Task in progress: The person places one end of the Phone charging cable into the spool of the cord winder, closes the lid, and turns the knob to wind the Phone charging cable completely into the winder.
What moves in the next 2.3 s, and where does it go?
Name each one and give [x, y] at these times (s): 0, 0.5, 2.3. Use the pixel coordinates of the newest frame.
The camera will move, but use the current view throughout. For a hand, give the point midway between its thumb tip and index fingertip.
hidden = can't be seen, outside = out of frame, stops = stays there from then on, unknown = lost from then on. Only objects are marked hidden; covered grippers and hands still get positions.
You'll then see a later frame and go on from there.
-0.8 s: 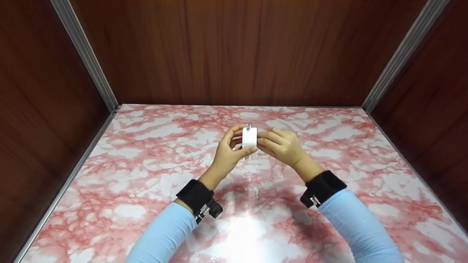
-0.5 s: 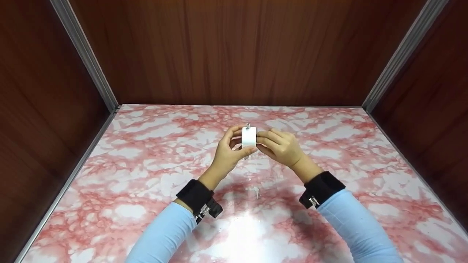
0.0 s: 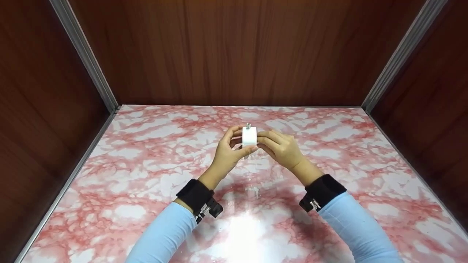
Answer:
white hexagonal cord winder: [249, 137] [246, 135] [248, 174]
left hand: [255, 133] [252, 133] [216, 134]
right hand: [260, 139] [284, 128] [293, 133]

